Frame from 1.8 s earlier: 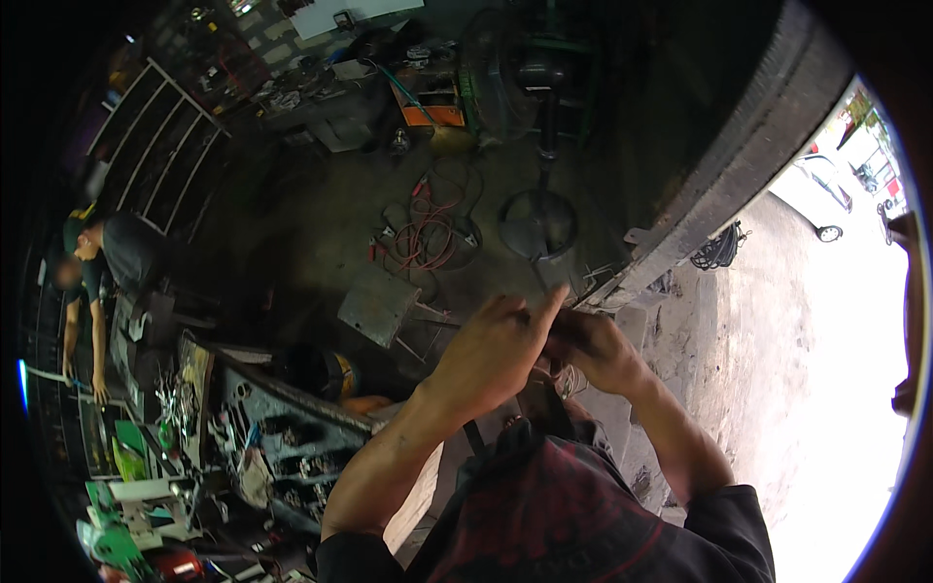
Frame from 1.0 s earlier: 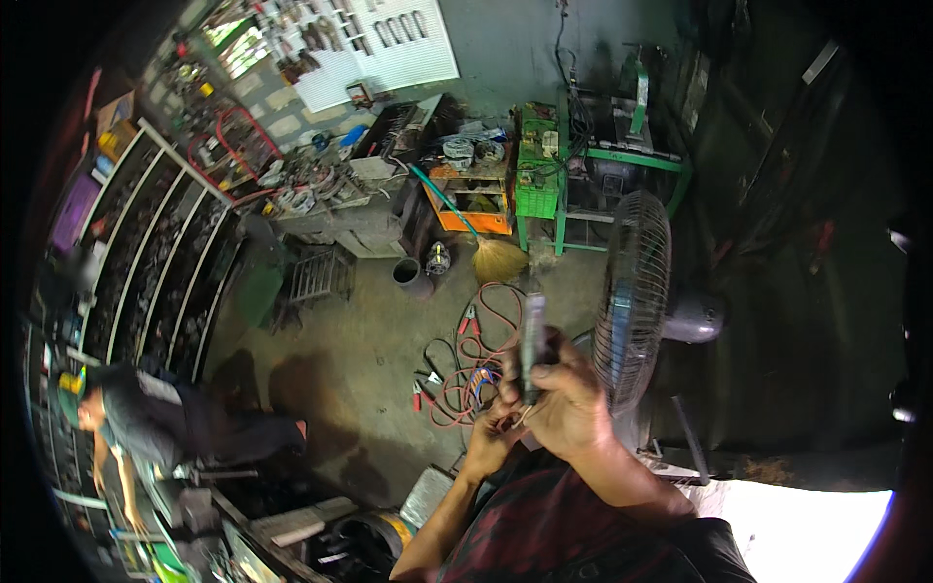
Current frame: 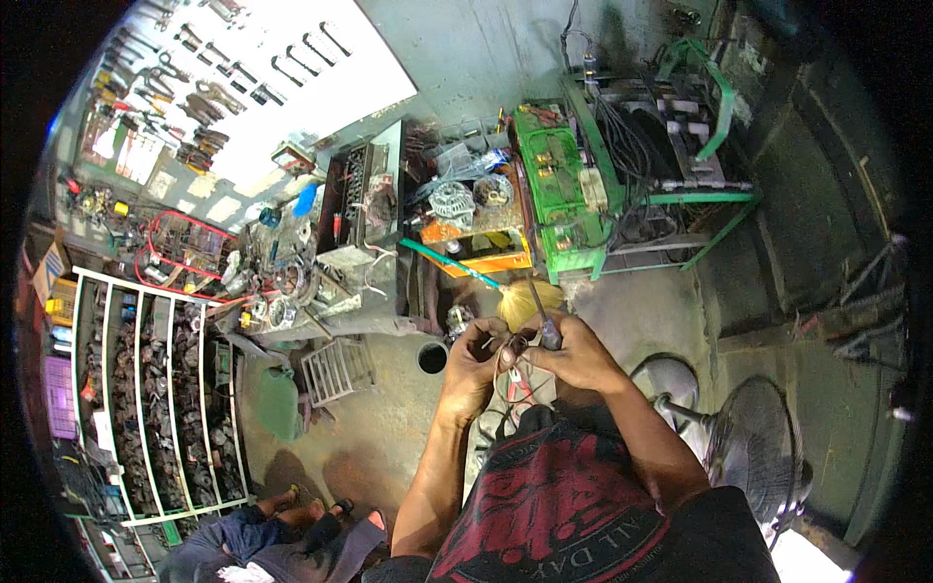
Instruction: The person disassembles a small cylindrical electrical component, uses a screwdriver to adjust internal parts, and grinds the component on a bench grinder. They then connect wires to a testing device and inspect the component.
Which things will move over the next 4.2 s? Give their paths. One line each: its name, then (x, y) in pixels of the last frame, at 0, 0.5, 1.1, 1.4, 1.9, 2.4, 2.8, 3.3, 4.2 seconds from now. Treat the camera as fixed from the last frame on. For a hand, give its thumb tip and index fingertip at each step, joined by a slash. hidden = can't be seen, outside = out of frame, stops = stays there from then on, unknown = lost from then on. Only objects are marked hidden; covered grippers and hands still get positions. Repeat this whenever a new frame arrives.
test light probe with clear handle and wire lead: (550, 332) (554, 227) (513, 235) (511, 226) (540, 215) (569, 231) (595, 257) (591, 234) (580, 225)
left hand: (515, 352)/(506, 326) (501, 237)/(516, 239) (466, 247)/(474, 260) (463, 252)/(466, 266) (487, 229)/(489, 239) (502, 249)/(509, 251) (501, 223)/(501, 238) (507, 218)/(514, 231) (493, 231)/(509, 231)
right hand: (523, 353)/(527, 335) (528, 247)/(525, 243) (482, 240)/(484, 232) (474, 233)/(473, 226) (506, 218)/(506, 212) (529, 230)/(531, 224) (559, 263)/(562, 261) (552, 233)/(557, 232) (554, 229)/(560, 231)

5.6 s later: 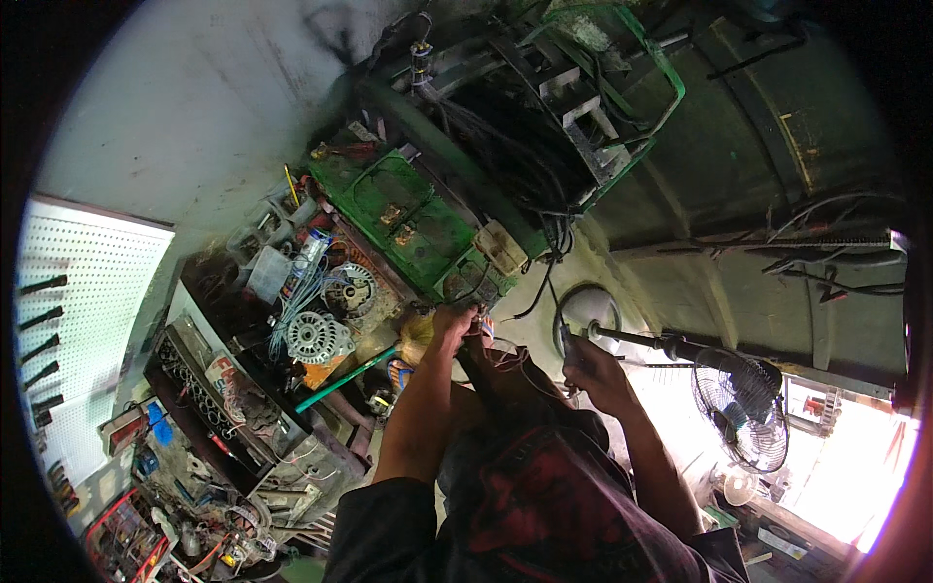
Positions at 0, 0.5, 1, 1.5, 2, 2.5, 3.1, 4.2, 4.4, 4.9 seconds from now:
test light probe with clear handle and wire lead: (567, 341) (537, 332) (442, 262) (448, 254) (449, 264) (440, 255) (451, 278) (448, 271) (450, 275) (454, 276)
left hand: (475, 304)/(463, 309) (478, 298)/(463, 298) (405, 353)/(408, 364) (406, 450)/(412, 453) (400, 442)/(406, 442) (405, 417)/(407, 416) (432, 259)/(437, 260) (429, 257)/(438, 261) (432, 263)/(438, 264) (443, 258)/(444, 264)
right hand: (565, 370)/(568, 339) (540, 350)/(543, 322) (434, 258)/(438, 263) (438, 248)/(440, 254) (434, 258)/(441, 260) (430, 267)/(442, 263) (447, 299)/(461, 267) (463, 284)/(471, 283) (463, 290)/(472, 292) (466, 293)/(473, 298)

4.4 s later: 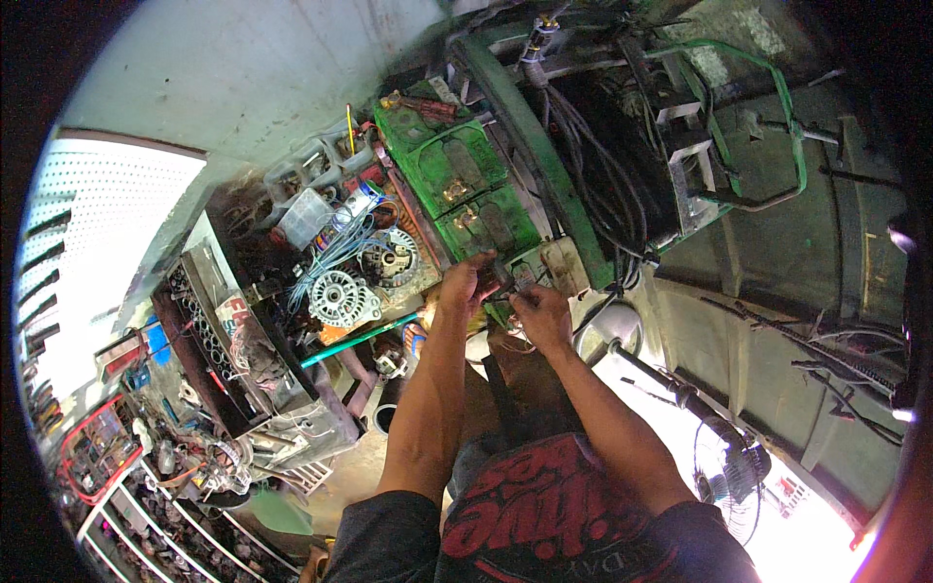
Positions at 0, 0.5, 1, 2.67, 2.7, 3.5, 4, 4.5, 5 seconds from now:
test light probe with clear handle and wire lead: (501, 273) (505, 274) (507, 277) (504, 281) (504, 282) (507, 279) (503, 284) (499, 288) (483, 315)
left hand: (486, 253)/(491, 255) (498, 252)/(497, 257) (489, 254)/(497, 259) (485, 263)/(497, 267) (485, 263)/(497, 267) (485, 261)/(495, 257) (487, 265)/(494, 261) (484, 270)/(491, 264) (462, 307)/(473, 286)
right hand: (512, 296)/(520, 299) (514, 298)/(519, 303) (519, 300)/(526, 303) (518, 304)/(523, 307) (518, 304)/(523, 306) (519, 305)/(522, 311) (517, 311)/(520, 313) (510, 323)/(515, 316) (493, 357)/(498, 328)

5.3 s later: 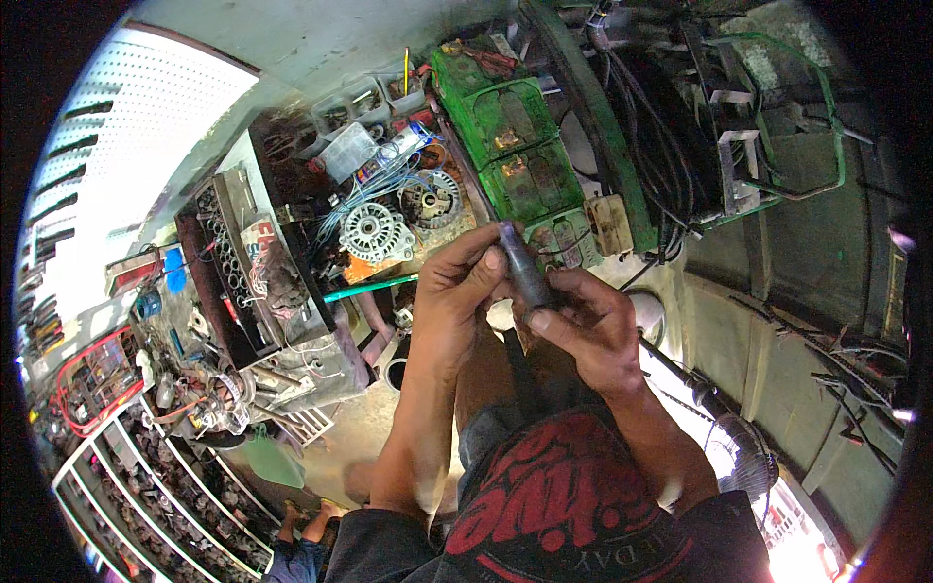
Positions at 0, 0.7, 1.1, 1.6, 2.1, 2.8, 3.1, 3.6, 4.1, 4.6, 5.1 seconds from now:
test light probe with clear handle and wire lead: (520, 264) (536, 308) (552, 288) (662, 376) (656, 360) (605, 360) (543, 335) (540, 316) (539, 318) stops
left hand: (496, 254)/(510, 228) (523, 312)/(535, 274) (522, 275)/(530, 256) (518, 289)/(522, 294) (556, 271)/(553, 262) (536, 241)/(530, 228) (504, 172)/(495, 158) (510, 169)/(501, 161) stops
right hand: (530, 319)/(537, 284) (540, 358)/(554, 311) (553, 335)/(559, 304) (654, 409)/(652, 380) (675, 393)/(665, 366) (603, 382)/(599, 368) (534, 355)/(538, 350) (537, 322)/(529, 328) (529, 334)/(537, 327) (524, 338)/(539, 327) (533, 339)/(534, 336)

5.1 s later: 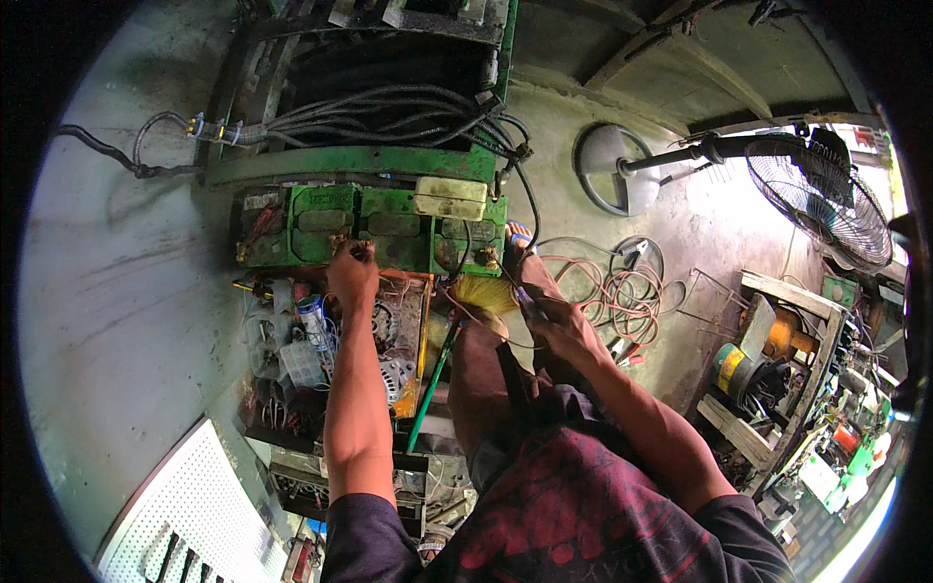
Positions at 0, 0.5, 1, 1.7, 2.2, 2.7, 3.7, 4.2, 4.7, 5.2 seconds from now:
test light probe with clear handle and wire lead: (526, 303) (527, 299) (404, 285) (373, 284) (375, 284) (368, 260) (261, 220) (270, 221) stops
left hand: (372, 244)/(361, 246) (371, 246)/(362, 247) (283, 289)/(281, 288) (246, 248)/(237, 248) (244, 250)/(239, 249) (260, 256)/(254, 254) (352, 242)/(356, 237) (352, 237)/(357, 234) stops
right hand: (535, 321)/(536, 313) (533, 321)/(538, 307) (403, 310)/(412, 290) (361, 303)/(371, 289) (370, 304)/(376, 282) (367, 290)/(365, 248) (256, 235)/(248, 217) (273, 235)/(261, 219) (283, 237)/(268, 219) (274, 237)/(273, 212)

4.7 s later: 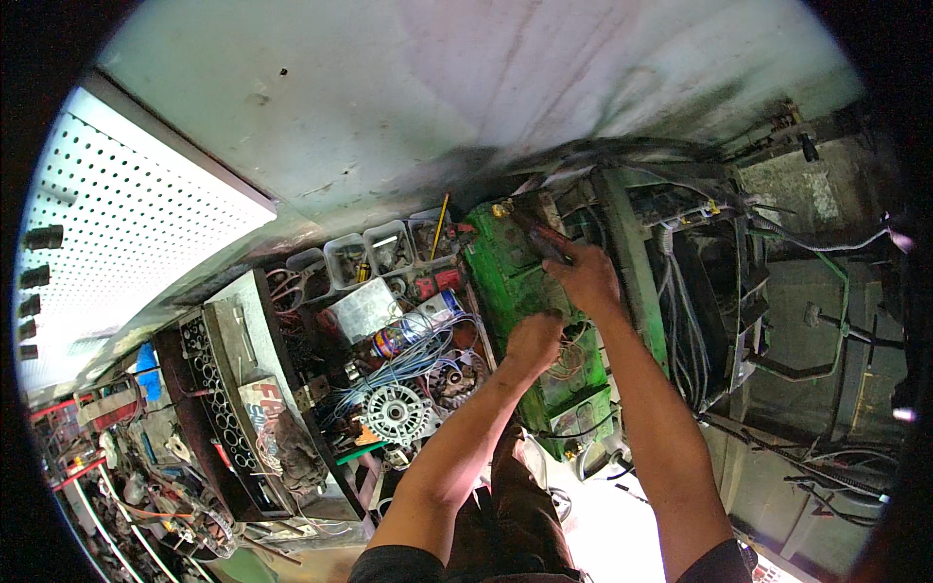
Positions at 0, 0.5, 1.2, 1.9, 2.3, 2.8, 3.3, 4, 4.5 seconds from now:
test light probe with clear handle and wire lead: (544, 245) (546, 240) (667, 464) outside outside outside outside outside outside
left hand: (550, 335)/(553, 330) (554, 330)/(554, 328) (563, 454)/(576, 430) unknown
right hand: (546, 268)/(552, 239) (543, 257)/(556, 240) (709, 566)/(709, 502) outside outside outside outside outside outside

